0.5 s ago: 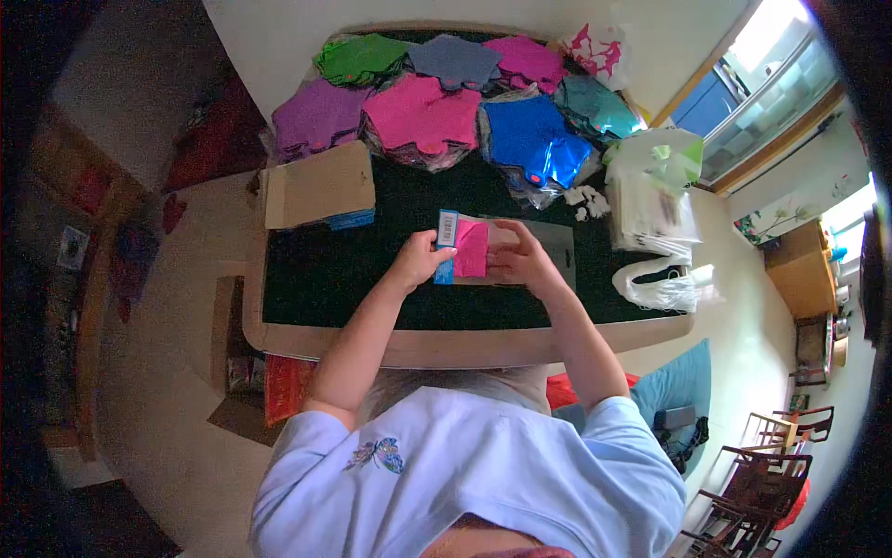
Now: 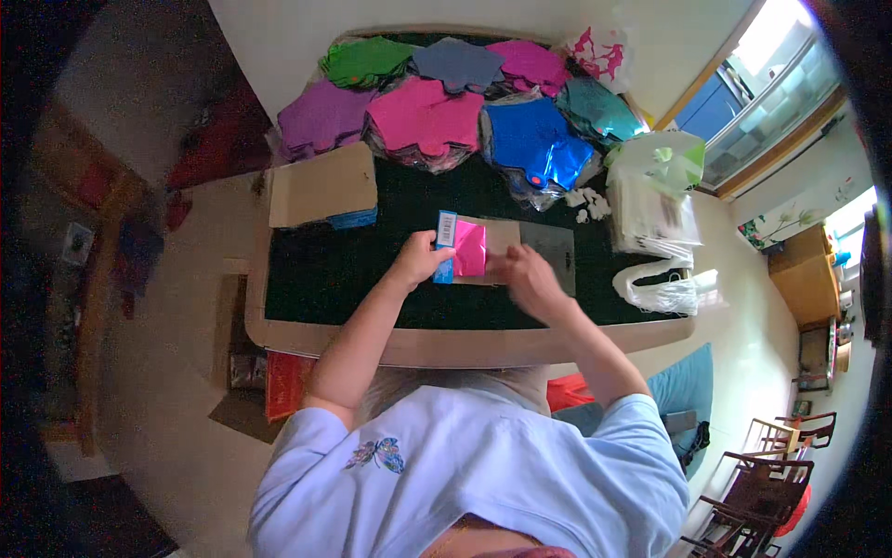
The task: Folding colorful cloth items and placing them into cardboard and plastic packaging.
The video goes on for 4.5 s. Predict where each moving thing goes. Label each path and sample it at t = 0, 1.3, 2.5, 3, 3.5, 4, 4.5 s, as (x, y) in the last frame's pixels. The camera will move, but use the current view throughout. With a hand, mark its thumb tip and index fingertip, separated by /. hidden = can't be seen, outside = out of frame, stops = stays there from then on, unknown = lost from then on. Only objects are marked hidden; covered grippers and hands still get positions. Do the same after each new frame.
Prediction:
cardboard card with folded pink foil item: (475, 248) (476, 251) (481, 257) (484, 265) (488, 272) (495, 279) (502, 280)
clear plastic packaging sleeve: (552, 254) (552, 254) (539, 276) (536, 289) (538, 296) (552, 290) (552, 296)
left hand: (454, 252)/(451, 246) (453, 253)/(450, 246) (460, 252)/(454, 247) (462, 259)/(457, 250) (470, 264)/(461, 259) (478, 274)/(473, 265) (485, 274)/(478, 265)
right hand: (509, 270)/(495, 259) (498, 290)/(482, 271) (501, 255)/(489, 249) (505, 254)/(499, 250) (505, 282)/(503, 275) (513, 288)/(506, 275) (513, 277)/(493, 223)

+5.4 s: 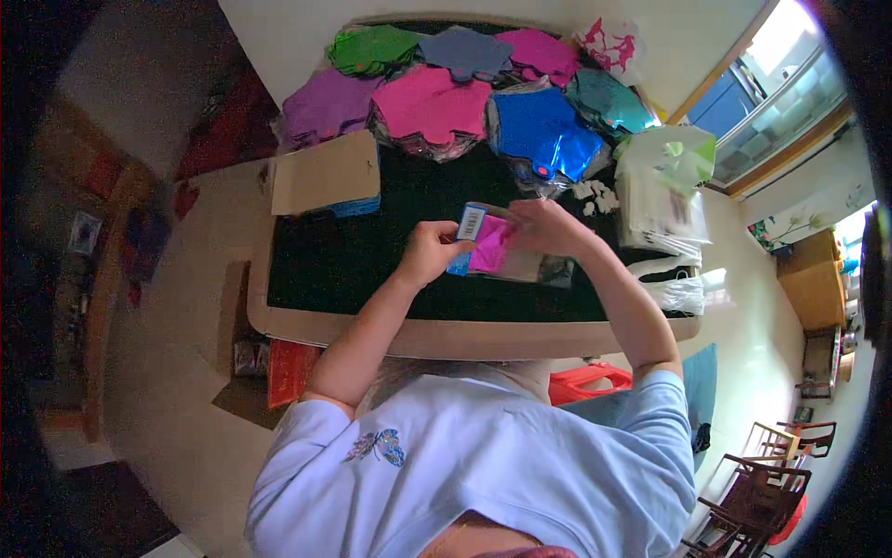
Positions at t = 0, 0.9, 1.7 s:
right hand: (508, 243)/(518, 225) (511, 248)/(506, 236) (497, 247)/(497, 230)

